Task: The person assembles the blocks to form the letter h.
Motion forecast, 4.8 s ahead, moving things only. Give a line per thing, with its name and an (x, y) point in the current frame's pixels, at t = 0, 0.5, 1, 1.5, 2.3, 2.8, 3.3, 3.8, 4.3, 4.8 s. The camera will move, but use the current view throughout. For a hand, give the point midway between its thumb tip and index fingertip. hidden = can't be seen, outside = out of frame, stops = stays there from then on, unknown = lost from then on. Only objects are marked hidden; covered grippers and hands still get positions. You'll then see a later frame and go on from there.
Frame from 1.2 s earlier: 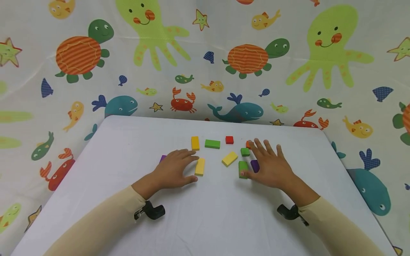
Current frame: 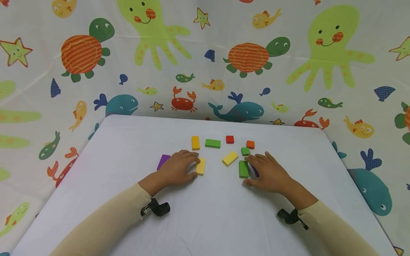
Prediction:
light yellow rectangular block: (201, 166) (201, 166) (201, 166) (201, 168) (199, 177) (199, 186) (201, 194) (201, 197) stops
green rectangular block: (243, 169) (243, 169) (243, 169) (243, 169) (243, 169) (243, 169) (243, 169) (243, 169) (242, 169) (235, 166)
left hand: (195, 169) (194, 170) (194, 170) (195, 172) (193, 181) (193, 191) (194, 199) (194, 202) stops

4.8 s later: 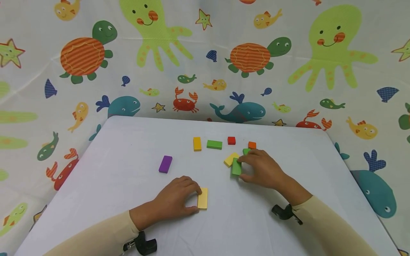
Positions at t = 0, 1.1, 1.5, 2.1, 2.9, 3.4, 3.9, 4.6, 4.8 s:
green rectangular block: (236, 167) (216, 171) (211, 173) (205, 177) stops
right hand: (235, 171) (214, 175) (209, 177) (204, 179) (202, 181) (202, 181) (203, 181) (217, 165) (222, 163)

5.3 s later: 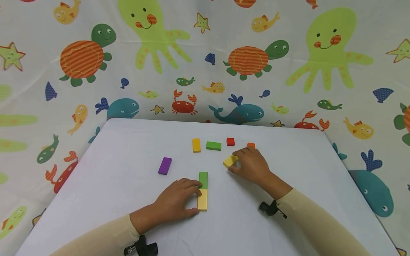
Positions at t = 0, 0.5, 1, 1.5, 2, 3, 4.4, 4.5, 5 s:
light yellow rectangular block: (231, 161) (230, 160) (230, 160) (226, 159) (219, 159) (206, 162) stops
right hand: (228, 163) (229, 165) (229, 164) (225, 161) (217, 160) (203, 164) (201, 166) (201, 166) (200, 159)

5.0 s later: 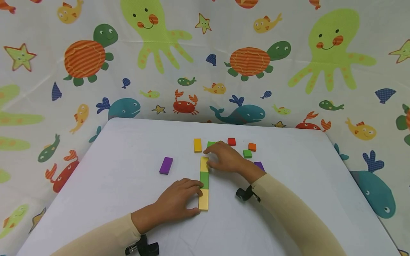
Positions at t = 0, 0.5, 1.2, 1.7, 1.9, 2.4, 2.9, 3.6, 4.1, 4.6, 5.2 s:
golden yellow rectangular block: (198, 145) (198, 145) (198, 145) (197, 146) (200, 146) (205, 147) (206, 150) stops
right hand: (202, 160) (201, 150) (196, 146) (195, 148) (197, 148) (203, 150) (203, 151) (203, 151) (215, 150) (229, 153) (243, 159)

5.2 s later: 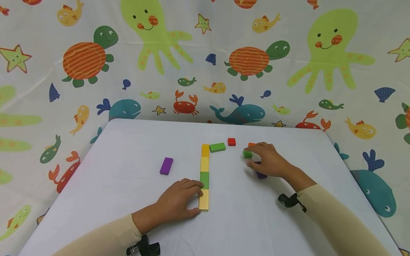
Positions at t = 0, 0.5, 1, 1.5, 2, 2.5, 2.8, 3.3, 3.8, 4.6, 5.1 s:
dark purple rectangular block: (260, 171) (260, 171) (260, 170) (258, 171) (251, 178) (246, 185) (243, 188) (239, 192) (237, 196) (237, 199) (236, 201)
right hand: (243, 158) (252, 168) (255, 172) (254, 173) (247, 181) (243, 189) (241, 192) (237, 196) (235, 200) (233, 203) (232, 198)

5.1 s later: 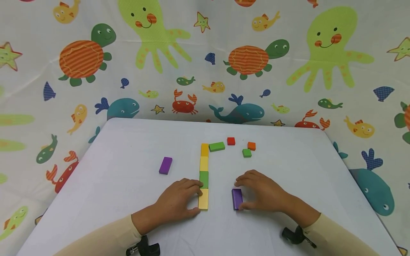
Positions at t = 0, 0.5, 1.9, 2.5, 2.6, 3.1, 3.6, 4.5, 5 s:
green rectangular block: (217, 146) (217, 146) (217, 146) (217, 146) (217, 146) (216, 148) (217, 151) (223, 155) (229, 160)
right hand: (233, 198) (233, 178) (220, 149) (216, 150) (215, 151) (213, 154) (216, 155) (220, 159) (227, 164)

